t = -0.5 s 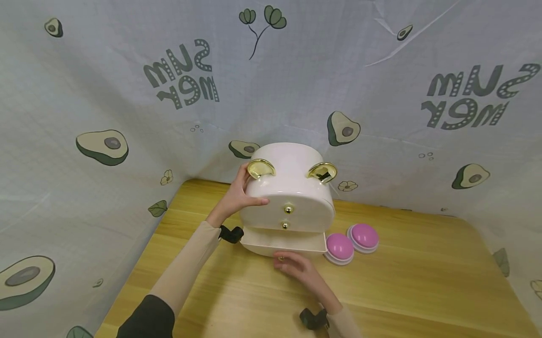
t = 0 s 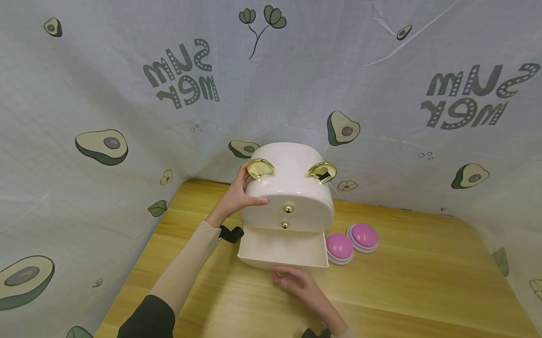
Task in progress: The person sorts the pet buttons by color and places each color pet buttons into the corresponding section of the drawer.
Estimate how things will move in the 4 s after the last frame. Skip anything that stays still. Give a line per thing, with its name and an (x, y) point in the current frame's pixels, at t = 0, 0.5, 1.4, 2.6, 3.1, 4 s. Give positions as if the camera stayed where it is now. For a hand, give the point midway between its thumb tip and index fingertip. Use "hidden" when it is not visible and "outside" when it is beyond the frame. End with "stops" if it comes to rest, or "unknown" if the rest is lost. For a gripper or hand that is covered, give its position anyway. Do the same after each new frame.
right hand: (287, 279) (288, 292) (287, 300) (338, 267) (353, 261) (355, 253)

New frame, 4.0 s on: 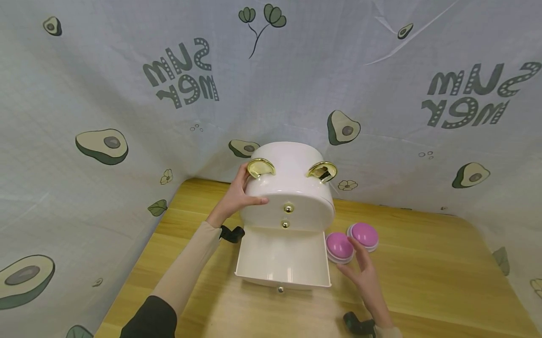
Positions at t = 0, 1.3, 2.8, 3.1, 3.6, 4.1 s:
pink pet button: (340, 248) (339, 248) (353, 243) (352, 242) (335, 244) (306, 246)
right hand: (356, 253) (353, 249) (368, 245) (368, 245) (350, 245) (321, 247)

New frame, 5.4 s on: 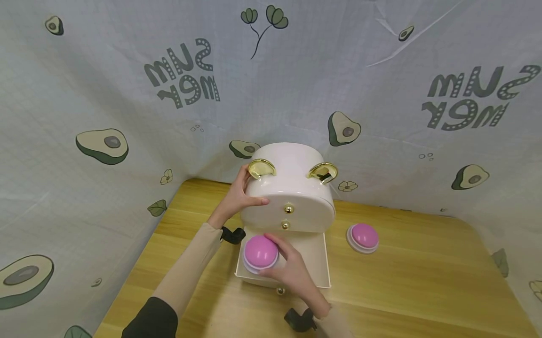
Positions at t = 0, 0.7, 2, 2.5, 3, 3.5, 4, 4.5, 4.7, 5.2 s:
pink pet button: (261, 254) (268, 262) (283, 267) stops
right hand: (270, 254) (270, 257) (303, 246) (323, 245) (342, 244) (360, 244) (369, 243) (380, 241) (382, 241) (386, 241)

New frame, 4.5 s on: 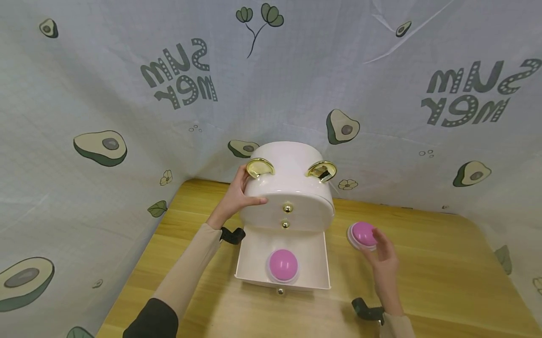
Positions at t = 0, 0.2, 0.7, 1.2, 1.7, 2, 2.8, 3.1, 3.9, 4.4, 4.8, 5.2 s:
pink pet button: (363, 236) (363, 236) (363, 236) (363, 236) (365, 236) (365, 236) (365, 239) (365, 235) (357, 233) (341, 239) (329, 244) (301, 254)
right hand: (381, 240) (383, 239) (386, 239) (386, 238) (384, 238) (381, 236) (381, 237) (381, 235) (374, 234) (357, 240) (344, 244) (316, 254)

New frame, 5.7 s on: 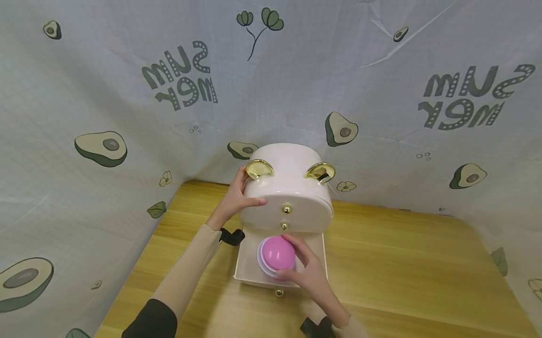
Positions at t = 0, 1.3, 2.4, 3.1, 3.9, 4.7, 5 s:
pink pet button: (277, 256) (255, 260) (261, 262) stops
right hand: (288, 255) (267, 258) (286, 256) (297, 276) (291, 306) stops

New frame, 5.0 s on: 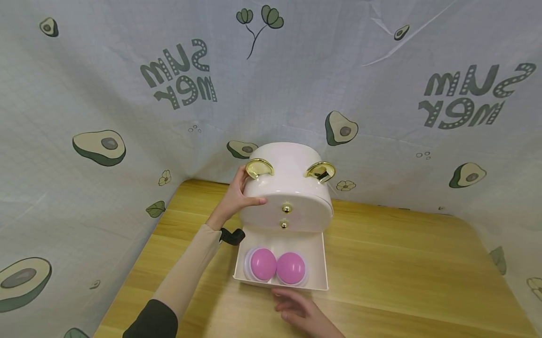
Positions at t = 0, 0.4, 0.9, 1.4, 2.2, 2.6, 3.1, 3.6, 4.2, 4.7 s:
white drawer with gold knob: (280, 261) (280, 260) (281, 258) (280, 253) (280, 249) (281, 243) (283, 241) (284, 236) stops
right hand: (287, 306) (287, 304) (288, 295) (285, 284) (285, 272) (286, 262) (287, 256) (287, 247) (287, 242) (286, 240)

